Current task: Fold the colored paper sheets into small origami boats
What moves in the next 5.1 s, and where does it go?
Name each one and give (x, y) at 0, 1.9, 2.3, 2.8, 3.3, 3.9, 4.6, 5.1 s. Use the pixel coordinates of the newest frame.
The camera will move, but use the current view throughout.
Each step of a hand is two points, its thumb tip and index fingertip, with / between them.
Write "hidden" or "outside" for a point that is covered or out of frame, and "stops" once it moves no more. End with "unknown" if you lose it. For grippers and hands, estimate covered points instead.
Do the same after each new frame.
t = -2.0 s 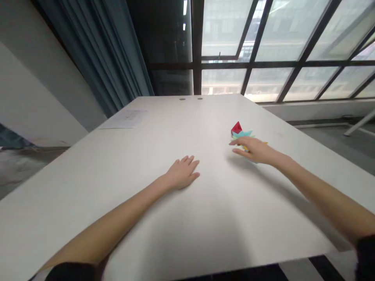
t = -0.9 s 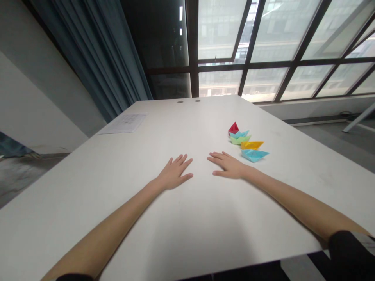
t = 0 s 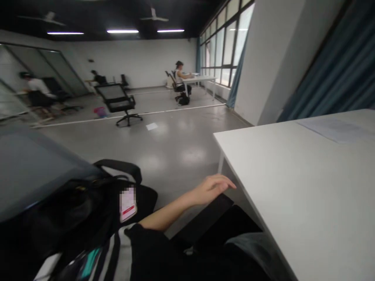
left hand: (226, 185)/(233, 189) outside outside outside unknown

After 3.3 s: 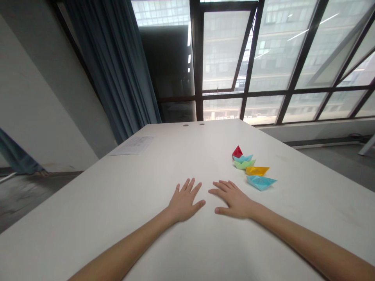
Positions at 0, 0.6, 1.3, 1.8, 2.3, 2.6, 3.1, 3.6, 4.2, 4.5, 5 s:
light blue origami paper boat: (261, 183) (261, 183) (261, 183) (259, 182) (226, 182) (205, 193) (205, 192) (206, 197) (202, 188) (200, 187) (194, 178)
right hand: (216, 213)/(209, 191) (215, 213)/(209, 192) (221, 199)/(217, 188) (261, 179)/(259, 181) (234, 182)/(232, 186) (212, 193)/(211, 194) (213, 183)/(218, 182) (210, 179)/(212, 177) (211, 191)/(213, 189) (209, 186)/(212, 187) (212, 190)/(211, 190)

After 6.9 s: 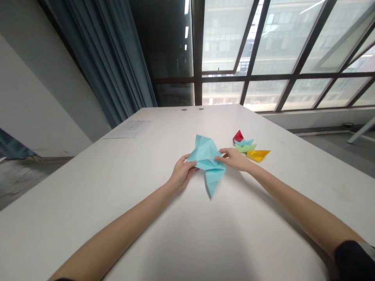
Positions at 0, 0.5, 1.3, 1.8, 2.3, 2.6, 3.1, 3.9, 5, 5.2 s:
light blue origami paper boat: (208, 161) (205, 162) (211, 173) (213, 169) (213, 175) (210, 179) stops
yellow origami paper boat: (258, 155) (258, 155) (258, 155) (258, 155) (258, 155) (258, 155) (256, 158) (219, 170) stops
left hand: (198, 162)/(193, 156) (190, 163)/(185, 155) (201, 176)/(203, 176) (197, 173)/(198, 174) (185, 187)/(189, 190) (200, 183)/(203, 180) (210, 198)/(215, 179) (216, 176)/(209, 158) (206, 169)/(207, 159) (206, 174)/(210, 166)
right hand: (215, 158)/(217, 159) (225, 156)/(226, 159) (225, 164)/(226, 165) (228, 160)/(230, 162) (226, 157)/(229, 160) (239, 148)/(238, 147) (254, 157)/(252, 154) (220, 169)/(218, 169) (215, 164)/(215, 163) (216, 159)/(217, 158)

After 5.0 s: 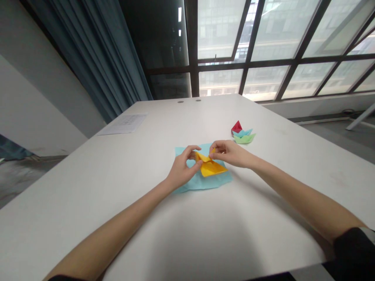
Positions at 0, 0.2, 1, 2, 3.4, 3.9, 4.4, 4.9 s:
yellow origami paper boat: (210, 165) (211, 167) (204, 161) (195, 151) (205, 167) (207, 171) (203, 163) (202, 155)
left hand: (201, 163)/(201, 152) (202, 168)/(206, 159) (200, 156)/(198, 161) (178, 146)/(179, 147) (198, 157)/(194, 152) (202, 159)/(197, 155) (197, 160)/(194, 156) (192, 158)/(190, 154)
right hand: (210, 157)/(211, 156) (212, 151)/(213, 150) (210, 170)/(209, 159) (217, 164)/(217, 167) (210, 155)/(205, 158) (214, 162)/(210, 164) (214, 150)/(214, 151) (218, 147)/(216, 144)

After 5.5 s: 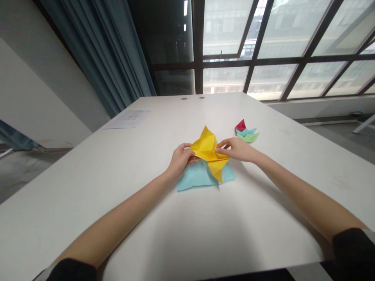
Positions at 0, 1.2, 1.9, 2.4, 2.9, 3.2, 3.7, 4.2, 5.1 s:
yellow origami paper boat: (210, 151) (206, 156) (212, 159) (212, 159) (208, 153) (201, 154) (204, 160) (205, 163) (207, 163)
left hand: (196, 154)/(193, 146) (192, 153)/(192, 149) (199, 157)/(203, 151) (202, 161)/(204, 161) (180, 139)/(179, 136) (177, 138)/(176, 138) (183, 155)/(181, 139) (191, 156)/(194, 157) (199, 174)/(198, 154)
right hand: (215, 151)/(217, 151) (224, 141)/(225, 145) (220, 144)/(221, 147) (222, 144)/(221, 146) (226, 140)/(224, 143) (222, 148)/(219, 148) (221, 158)/(217, 148) (222, 170)/(217, 155) (222, 159)/(221, 145)

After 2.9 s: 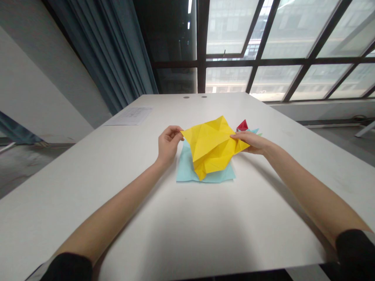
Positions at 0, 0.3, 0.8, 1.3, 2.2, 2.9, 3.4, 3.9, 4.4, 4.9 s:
yellow origami paper boat: (212, 146) (205, 148) (207, 155) (208, 158) stops
light green origami paper boat: (256, 134) (256, 134) (256, 134) (256, 134) (256, 134) (249, 137) (225, 137) hidden hidden hidden
left hand: (183, 135)/(181, 132) (179, 134)/(178, 134) (185, 152)/(183, 136) (193, 153)/(195, 153) (200, 171)/(199, 152) (202, 169)/(200, 151) (211, 150)/(207, 141) (211, 157)/(211, 145) (204, 146)/(199, 153) (201, 143)/(197, 149)
right hand: (229, 137)/(227, 141) (224, 146)/(221, 146) (222, 155)/(219, 146) (223, 167)/(219, 152) (223, 157)/(223, 143) (254, 137)/(250, 138) (224, 146)/(225, 148) (217, 147)/(221, 147) (213, 152)/(220, 139) (216, 149)/(219, 151)

